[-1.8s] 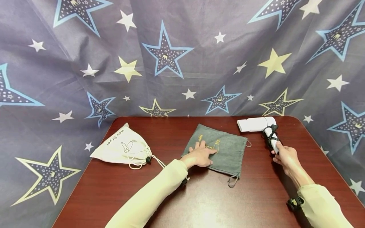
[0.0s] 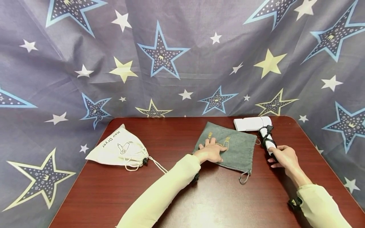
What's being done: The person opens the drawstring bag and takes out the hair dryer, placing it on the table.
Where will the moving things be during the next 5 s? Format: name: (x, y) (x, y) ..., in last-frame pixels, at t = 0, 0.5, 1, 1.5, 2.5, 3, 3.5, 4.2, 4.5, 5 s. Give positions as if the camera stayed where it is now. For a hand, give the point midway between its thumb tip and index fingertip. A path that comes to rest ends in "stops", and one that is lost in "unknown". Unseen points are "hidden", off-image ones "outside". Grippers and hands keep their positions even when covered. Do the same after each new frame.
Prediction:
left hand: (220, 153) (221, 153) (220, 154) (219, 148) (197, 165) (193, 172) (180, 174) (155, 170) (143, 164) (130, 159)
right hand: (265, 148) (265, 149) (265, 149) (261, 141) (229, 160) (223, 162) (219, 161) stops

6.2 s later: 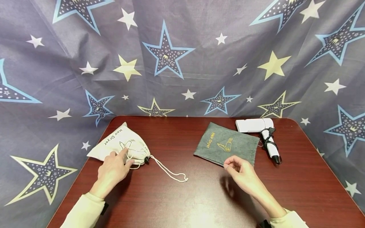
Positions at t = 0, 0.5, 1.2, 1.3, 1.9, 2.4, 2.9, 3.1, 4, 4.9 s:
cream drawstring bag: (120, 146) (120, 146) (120, 146) (120, 146) (120, 146) (120, 146) (122, 146) (123, 146) (125, 147) (128, 147)
left hand: (126, 154) (131, 154) (132, 154) (132, 154) (132, 154) (133, 154) (134, 153) (134, 154) (136, 155) (139, 157)

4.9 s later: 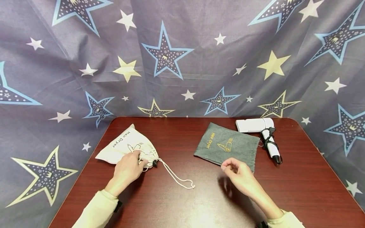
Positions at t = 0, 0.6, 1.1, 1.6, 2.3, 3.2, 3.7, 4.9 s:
cream drawstring bag: (128, 148) (132, 148) (137, 147) (141, 147) (147, 147) (153, 148) stops
left hand: (140, 158) (143, 157) (147, 157) (151, 158) (157, 160) (160, 161) (156, 160) (151, 174)
right hand: (217, 167) (217, 167) (217, 167) (216, 168) (214, 168) (212, 168) (208, 167) (181, 159)

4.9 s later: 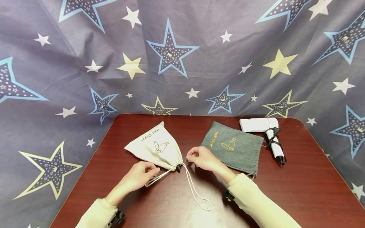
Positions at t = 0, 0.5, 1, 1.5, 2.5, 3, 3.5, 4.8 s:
left hand: (154, 171) (165, 167) (164, 165) (164, 165) (164, 167) (162, 167) stops
right hand: (184, 157) (177, 155) stops

